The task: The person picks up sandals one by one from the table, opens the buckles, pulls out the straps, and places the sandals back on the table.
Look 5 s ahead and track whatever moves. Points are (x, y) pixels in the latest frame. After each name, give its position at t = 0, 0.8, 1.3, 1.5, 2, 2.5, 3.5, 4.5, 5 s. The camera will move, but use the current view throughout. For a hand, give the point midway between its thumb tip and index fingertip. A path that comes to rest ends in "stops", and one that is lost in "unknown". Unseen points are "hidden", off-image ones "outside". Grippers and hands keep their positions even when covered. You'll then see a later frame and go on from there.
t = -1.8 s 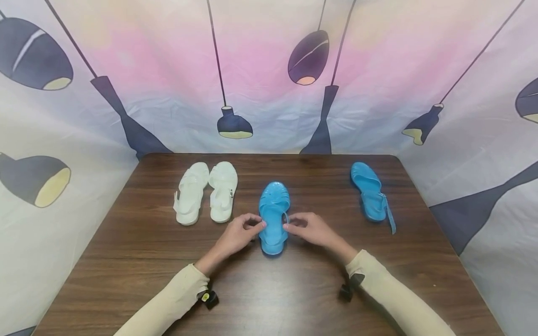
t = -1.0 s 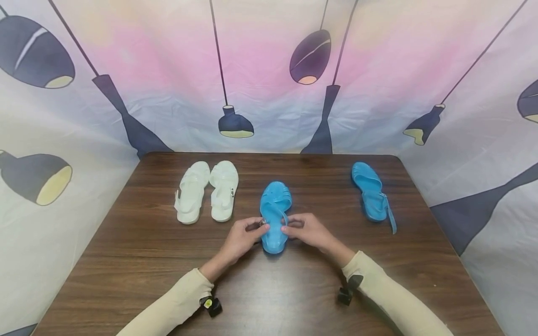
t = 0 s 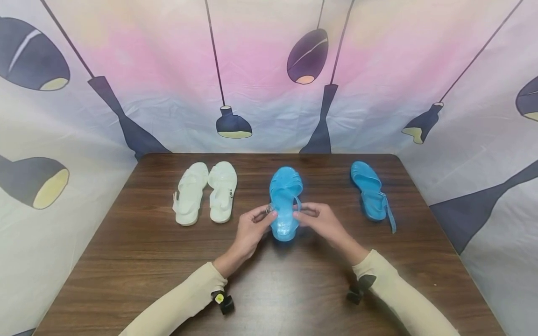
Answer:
blue sandal: (285, 203) (317, 190) (333, 185) (336, 185) (343, 189) stops
blue sandal: (369, 190) (369, 190) (369, 190) (369, 190) (369, 190) (369, 190) (371, 191) (376, 187) (374, 176)
left hand: (269, 210) (299, 197) (316, 191) (321, 191) (331, 195) (332, 194) (330, 195) (326, 195) (328, 189)
right hand: (287, 211) (328, 194) (376, 183) (380, 187) (378, 193) (377, 193) (376, 193) (386, 186) (386, 178)

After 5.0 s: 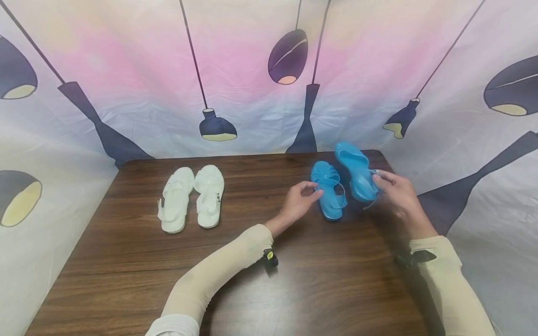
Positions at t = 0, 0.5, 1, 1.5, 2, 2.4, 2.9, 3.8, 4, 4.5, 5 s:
blue sandal: (357, 173) (338, 172) (322, 170) (299, 176) (281, 189) (273, 200) (267, 208) (264, 211) stops
left hand: (314, 187) (325, 173) (316, 173) (292, 181) (273, 195) (263, 206) (257, 211) (252, 216) (252, 211) (268, 211) (268, 221)
right hand: (369, 173) (349, 173) (330, 175) (305, 181) (286, 195) (277, 205) (270, 213) (267, 219) (269, 219) (274, 223) (272, 224)

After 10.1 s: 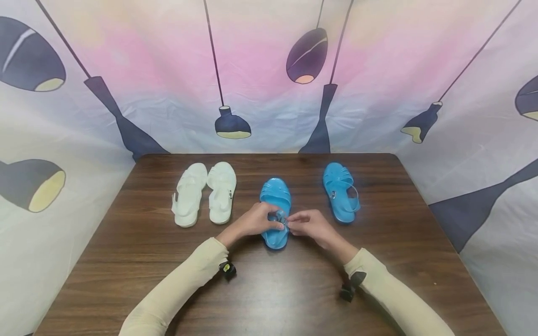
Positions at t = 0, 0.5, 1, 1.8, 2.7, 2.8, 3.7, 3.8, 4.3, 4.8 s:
right hand: (280, 224) (279, 220) (281, 226) (281, 224) (278, 219) (279, 218) (292, 215) (295, 218) (303, 233) (288, 222)

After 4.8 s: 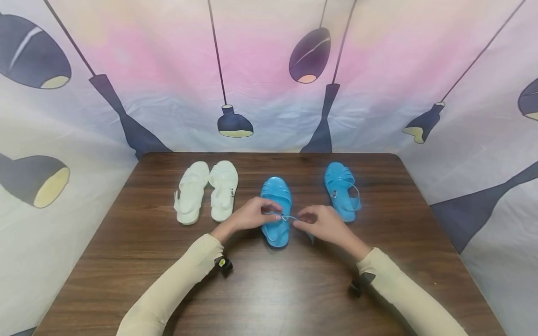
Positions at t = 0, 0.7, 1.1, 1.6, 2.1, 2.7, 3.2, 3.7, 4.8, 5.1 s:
right hand: (289, 220) (274, 218) (275, 218) stops

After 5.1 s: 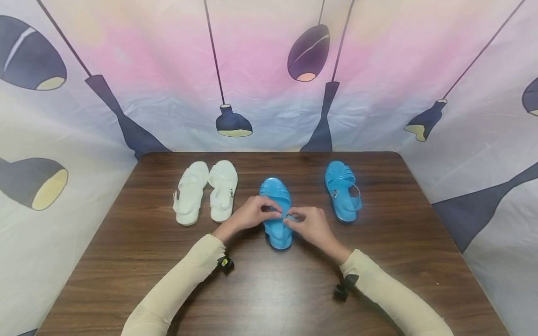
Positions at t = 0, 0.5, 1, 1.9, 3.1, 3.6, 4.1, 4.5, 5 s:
left hand: (274, 215) (273, 212) (277, 215) (272, 209) (276, 200) (258, 213) (263, 223) stops

